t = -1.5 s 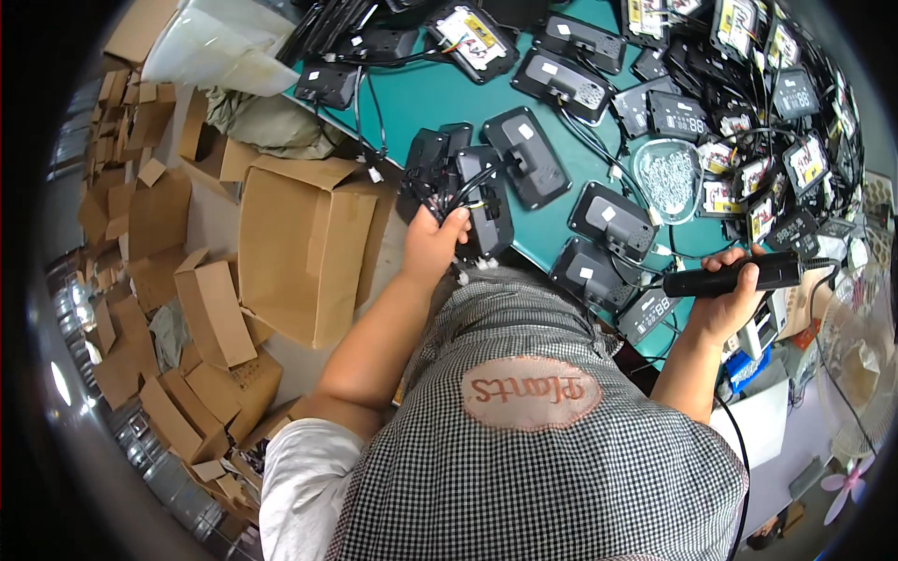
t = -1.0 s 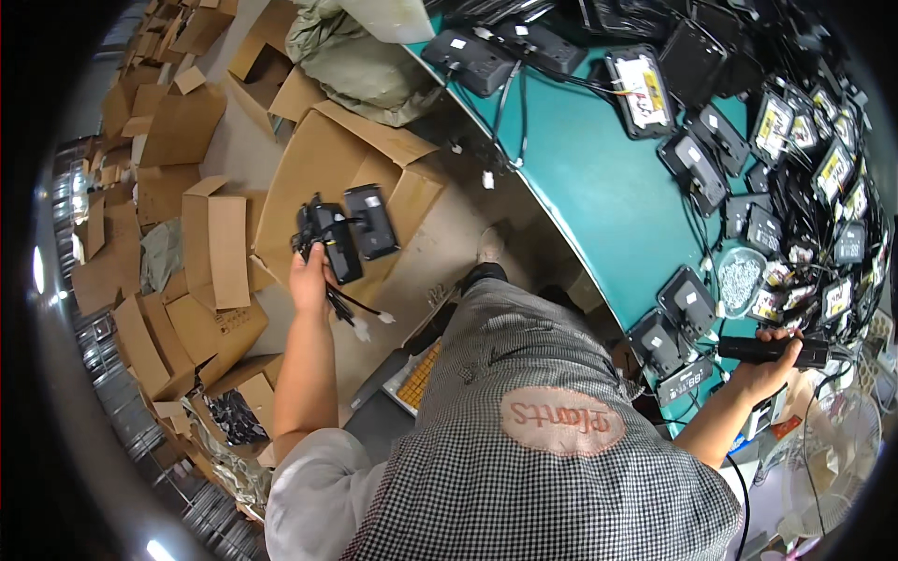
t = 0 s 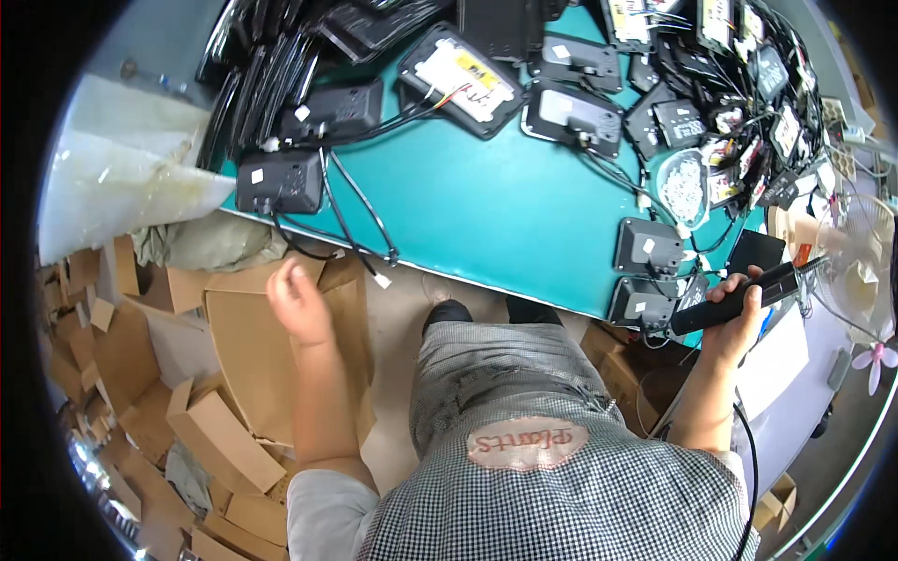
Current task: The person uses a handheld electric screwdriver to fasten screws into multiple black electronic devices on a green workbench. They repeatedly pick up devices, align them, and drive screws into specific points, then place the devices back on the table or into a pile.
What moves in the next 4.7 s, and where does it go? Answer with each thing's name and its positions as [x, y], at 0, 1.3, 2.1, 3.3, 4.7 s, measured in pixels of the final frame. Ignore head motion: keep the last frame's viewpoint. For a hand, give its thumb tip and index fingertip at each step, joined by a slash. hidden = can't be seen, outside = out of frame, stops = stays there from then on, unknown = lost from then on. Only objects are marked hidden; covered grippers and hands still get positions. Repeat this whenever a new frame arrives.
black electric screwdriver: [735, 300] [779, 287] [776, 301] [677, 294] [648, 343]
black device with cable: [572, 118] [609, 35] [545, 58] [615, 243] [628, 201]
black device with cable: [578, 62] hidden [588, 40] [607, 191] [638, 234]
black device with cable: [648, 247] [648, 247] [648, 247] [648, 247] [649, 212]
left hand: [300, 268]/[294, 260] [608, 66]/[609, 68] [561, 72]/[546, 74] [653, 291]/[645, 295] [638, 242]/[647, 259]
right hand: [756, 289]/[751, 267] [796, 282]/[788, 264] [792, 297]/[786, 281] [667, 306]/[675, 273] [644, 375]/[642, 345]

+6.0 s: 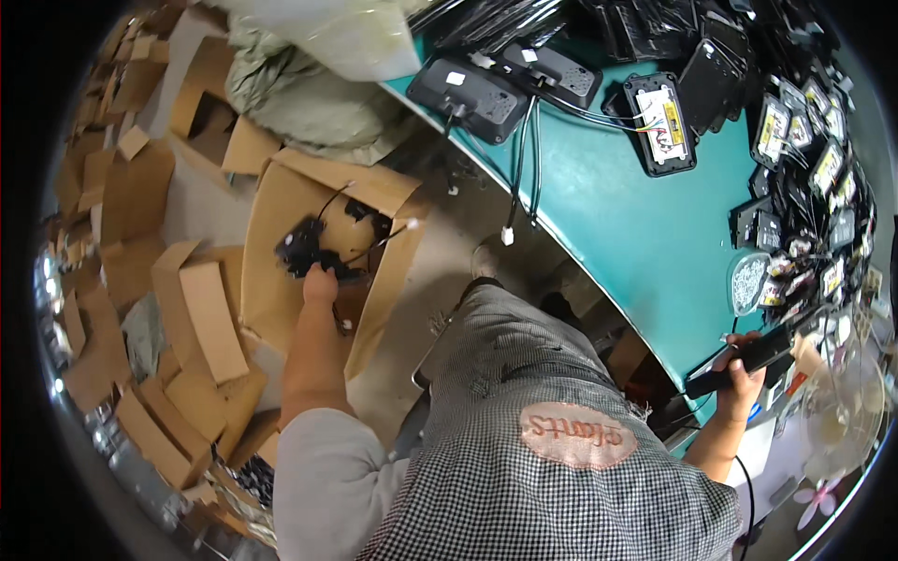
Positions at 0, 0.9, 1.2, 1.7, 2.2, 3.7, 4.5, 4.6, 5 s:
black electric screwdriver: [738, 363] [735, 379] [757, 359] [721, 285] [744, 271] stops
black display panel with circuit board: [659, 122] [659, 122] [659, 122] [650, 108] [696, 96] [639, 126] [642, 155] stops
black plastic back housing: hidden hidden hidden hidden [705, 173] [705, 173] [690, 183] stops
left hand: [329, 270]/[324, 269] [450, 161]/[454, 134] [626, 167]/[663, 128] [650, 155]/[658, 110] [675, 130]/[656, 83] [661, 176]/[593, 119] [641, 204]/[600, 136] stops
right hand: [734, 362]/[748, 329] [732, 372]/[746, 353] [742, 348]/[752, 335] [700, 291]/[730, 271] [713, 290]/[735, 266] [660, 149]/[658, 137] [658, 183]/[655, 174] [654, 177]/[653, 171] [659, 194]/[654, 179]

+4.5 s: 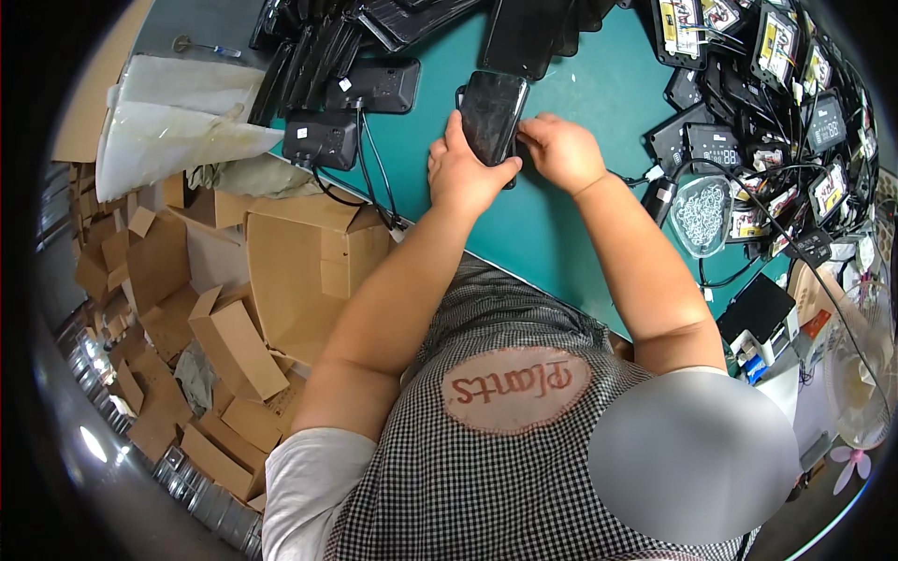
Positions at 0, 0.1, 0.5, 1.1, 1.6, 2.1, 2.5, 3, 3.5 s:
black display panel with circuit board: [492, 118] [490, 115] [489, 119] [485, 120] [555, 169] [592, 187] [588, 188] [568, 194] [502, 145]
black plastic back housing: [497, 142] [494, 141] [495, 144] [498, 143] [575, 180] [637, 207] [621, 199] [591, 202] [501, 143]
left hand: [513, 168]/[447, 117] [512, 165]/[444, 117] [515, 165]/[444, 121] [512, 165]/[442, 124] [535, 224]/[519, 137] [580, 272]/[556, 158] [563, 234]/[552, 185] [524, 182]/[524, 142] [474, 144]/[456, 147]
right hand: [526, 139]/[523, 130] [522, 133]/[522, 126] [531, 150]/[519, 137] [528, 147]/[515, 136] [576, 182]/[579, 113] [650, 205]/[610, 111] [632, 141]/[620, 121] [579, 191]/[573, 160] [518, 209]/[513, 154]

